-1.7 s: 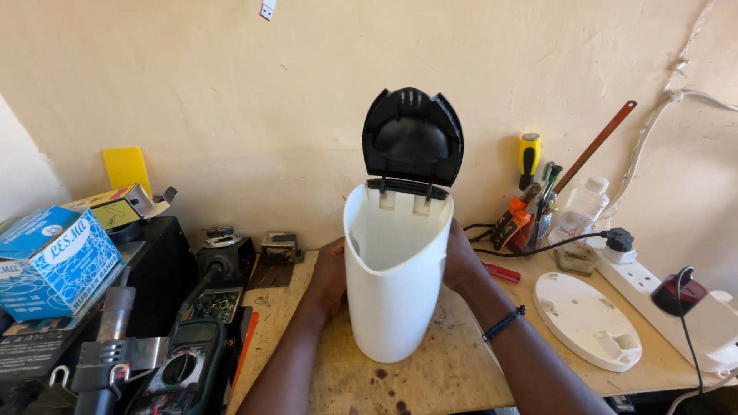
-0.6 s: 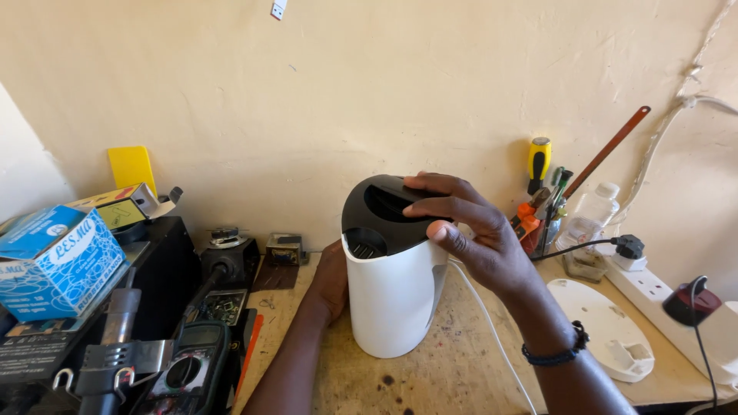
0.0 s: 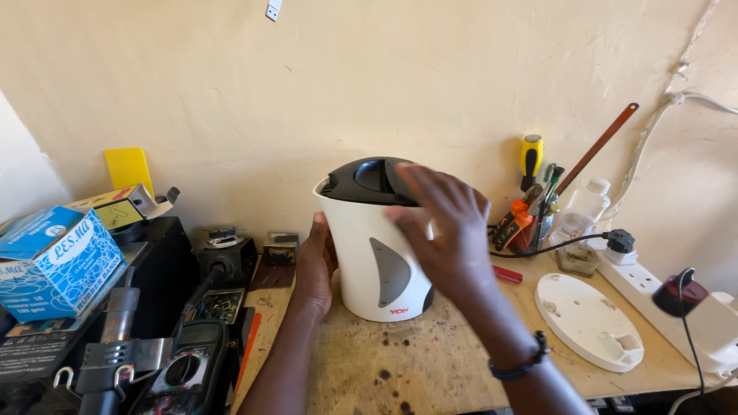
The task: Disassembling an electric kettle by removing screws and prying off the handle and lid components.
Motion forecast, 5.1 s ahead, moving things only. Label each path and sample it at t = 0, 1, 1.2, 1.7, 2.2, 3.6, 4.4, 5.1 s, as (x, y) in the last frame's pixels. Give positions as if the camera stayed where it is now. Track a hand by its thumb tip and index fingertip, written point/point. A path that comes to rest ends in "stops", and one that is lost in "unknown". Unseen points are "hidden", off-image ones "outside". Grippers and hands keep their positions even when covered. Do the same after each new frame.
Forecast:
white electric kettle with black hinged lid: (381, 244) (392, 276) (397, 277) (391, 278) (430, 284) (423, 285) (366, 282) (362, 273)
red-handled screwdriver: (502, 273) (502, 273) (502, 273) (502, 273) (504, 257) (544, 238) (536, 229) (520, 238)
left hand: (320, 211)/(350, 217) (317, 212)/(318, 218) (323, 219)/(326, 241) (300, 231)/(305, 269) (420, 233)/(401, 214) (403, 239)/(396, 214) (348, 228)/(320, 240) (424, 231)/(399, 231)
right hand: (387, 211)/(401, 166) (431, 234)/(426, 228) (427, 235)/(423, 230) (484, 242)/(473, 235) (491, 265)/(486, 253) (542, 231)/(556, 223) (555, 215)/(565, 207) (533, 229)/(542, 226)

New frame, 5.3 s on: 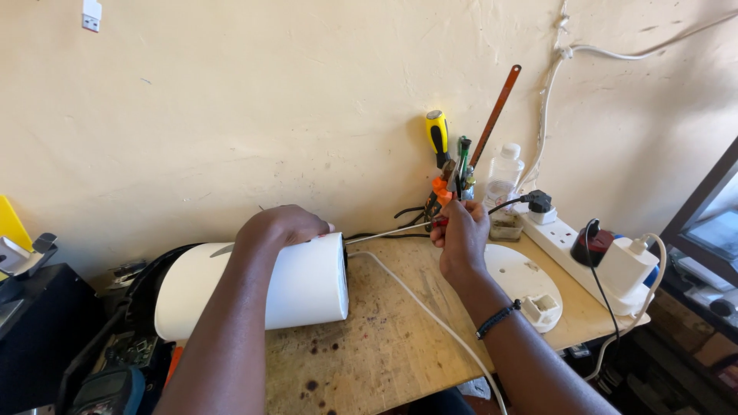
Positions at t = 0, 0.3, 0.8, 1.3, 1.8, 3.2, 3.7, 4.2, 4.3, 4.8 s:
white electric kettle with black hinged lid: (274, 286) (276, 285) (274, 286) (275, 291) (272, 293) (271, 289) (266, 292) (256, 290) stops
left hand: (331, 233)/(311, 236) (329, 240)/(313, 238) (323, 230)/(299, 227) (311, 230)/(296, 228) (306, 229)/(295, 226) (302, 219)/(292, 221) (302, 219)/(291, 218) (305, 213)/(296, 214) (302, 215)/(304, 219) (329, 222)/(339, 208)
right hand: (446, 211)/(454, 207) (446, 211)/(455, 208) (448, 209)/(443, 219) (447, 213)/(441, 200) (451, 213)/(444, 201) (450, 218)/(443, 201) (451, 228)/(454, 201) (452, 213)/(453, 206) (457, 210)/(457, 204) (461, 200)/(461, 199)

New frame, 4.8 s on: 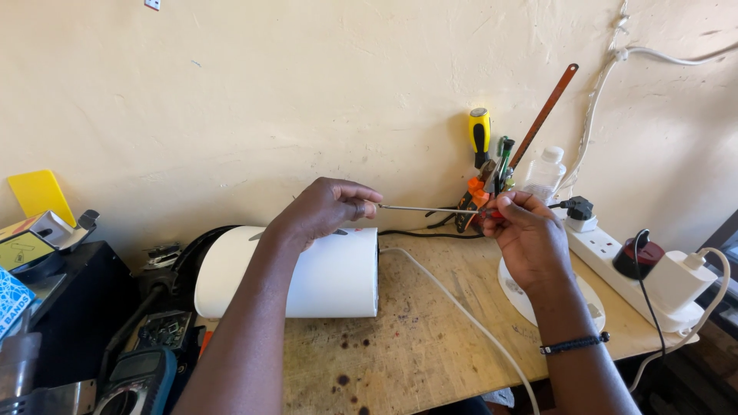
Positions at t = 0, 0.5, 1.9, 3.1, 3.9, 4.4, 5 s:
white electric kettle with black hinged lid: (294, 274) (314, 276) (310, 274) (317, 276) (291, 296) (290, 291) (289, 270)
red-handled screwdriver: (464, 211) (468, 237) (459, 263) (457, 269) (450, 265) (451, 251) (445, 231)
left hand: (369, 212)/(379, 199) (343, 214)/(345, 216) (330, 202)/(318, 218) (329, 200)/(323, 216) (319, 229)/(319, 242) (296, 213)/(297, 222) (274, 206)/(281, 216)
right hand: (502, 198)/(501, 197) (492, 214)/(495, 212) (486, 239)/(482, 239) (477, 275)/(467, 260) (472, 259)/(471, 242) (472, 237)/(472, 227) (465, 214)/(459, 218)

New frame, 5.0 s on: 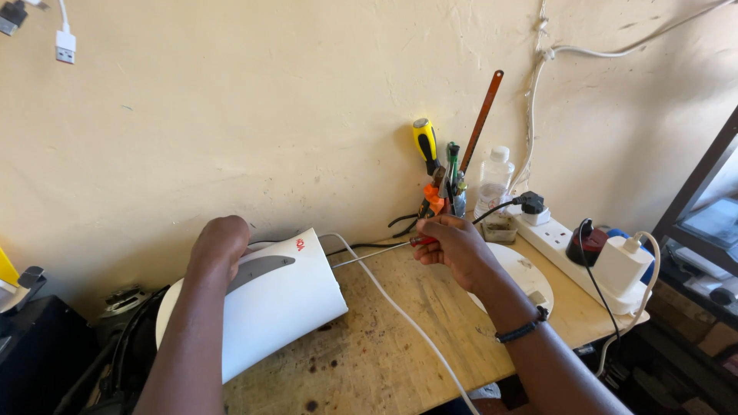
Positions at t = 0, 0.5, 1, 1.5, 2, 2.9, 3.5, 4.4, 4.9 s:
white electric kettle with black hinged lid: (254, 302) (252, 308) (253, 307) (252, 310) (259, 309) (275, 304) (278, 303) (274, 303) (272, 301)
red-handled screwdriver: (404, 244) (404, 247) (406, 248) (408, 250) (415, 248) (427, 240) (438, 234) (401, 245) (383, 250)
left hand: (233, 239)/(243, 247) (241, 236)/(251, 241) (248, 232)/(254, 240) (245, 234)/(254, 242) (250, 234)/(262, 241) (263, 229)/(275, 232) (271, 246)/(271, 244) (267, 233)/(281, 239) (268, 233)/(283, 236)
right hand: (420, 226)/(417, 230) (423, 240)/(418, 228) (428, 226)/(421, 221) (433, 225)/(427, 223) (440, 224)/(435, 218) (441, 219)/(444, 213) (462, 213)/(469, 205) (392, 220)/(396, 214) (373, 266)/(377, 262)

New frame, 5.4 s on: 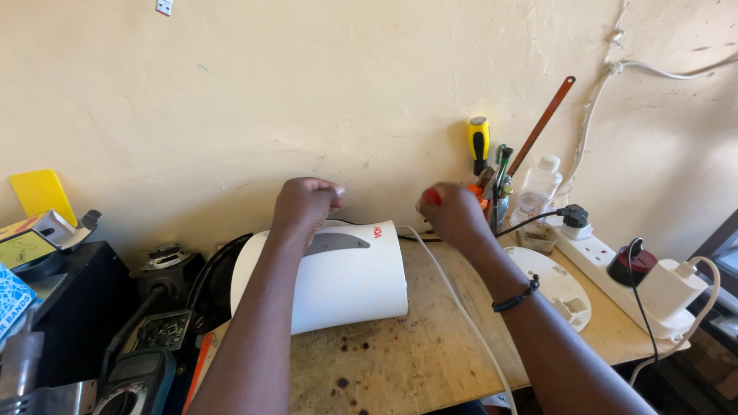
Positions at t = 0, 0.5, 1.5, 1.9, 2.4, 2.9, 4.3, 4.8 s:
red-handled screwdriver: (434, 199) (426, 248) (410, 232) (417, 194) (415, 237) (506, 274) stops
left hand: (338, 198)/(343, 195) (354, 203)/(361, 192) (363, 193)/(363, 191) (346, 188)/(351, 187) (331, 186)/(340, 183) (167, 227)/(169, 232) (152, 234)/(150, 245) (180, 210)/(185, 217)
right hand: (418, 208)/(423, 208) (371, 197)/(371, 201) (374, 192)/(371, 192) (404, 214)/(403, 210) (405, 254)/(400, 249) (405, 257)/(398, 251) stops

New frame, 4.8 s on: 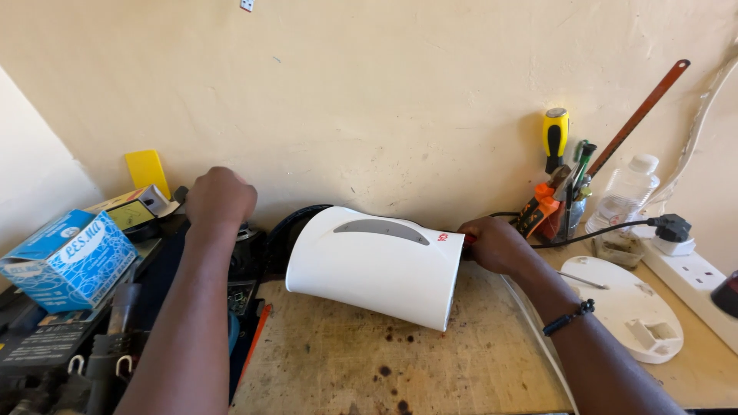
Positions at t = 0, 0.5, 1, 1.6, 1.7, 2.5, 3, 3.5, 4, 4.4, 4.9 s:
white electric kettle with black hinged lid: (371, 265) (374, 268) (370, 273) (392, 298) (396, 295) (386, 226) (380, 252) (383, 259) (388, 256) stops
red-handled screwdriver: (571, 277) (548, 262) (491, 202) (483, 222) (482, 225) (469, 257) hidden hidden hidden hidden hidden
left hand: (250, 187)/(254, 194) (348, 210)/(348, 210) (332, 215)/(315, 207) (326, 228)/(333, 236) (330, 229)/(338, 241) (319, 137)/(322, 136) (356, 114)/(367, 125) (417, 166)/(414, 189) (413, 163)/(408, 186) (414, 151)/(411, 176) (413, 164)/(412, 177)
right hand: (459, 256)/(452, 246) (462, 239)/(460, 224) (481, 216)/(478, 206) (460, 239)/(448, 232) (461, 240)/(451, 239) (442, 185)/(443, 152) (414, 218)/(420, 131) (408, 234)/(436, 128) (405, 230)/(441, 123) (409, 223)/(446, 122) (411, 221)/(448, 128)

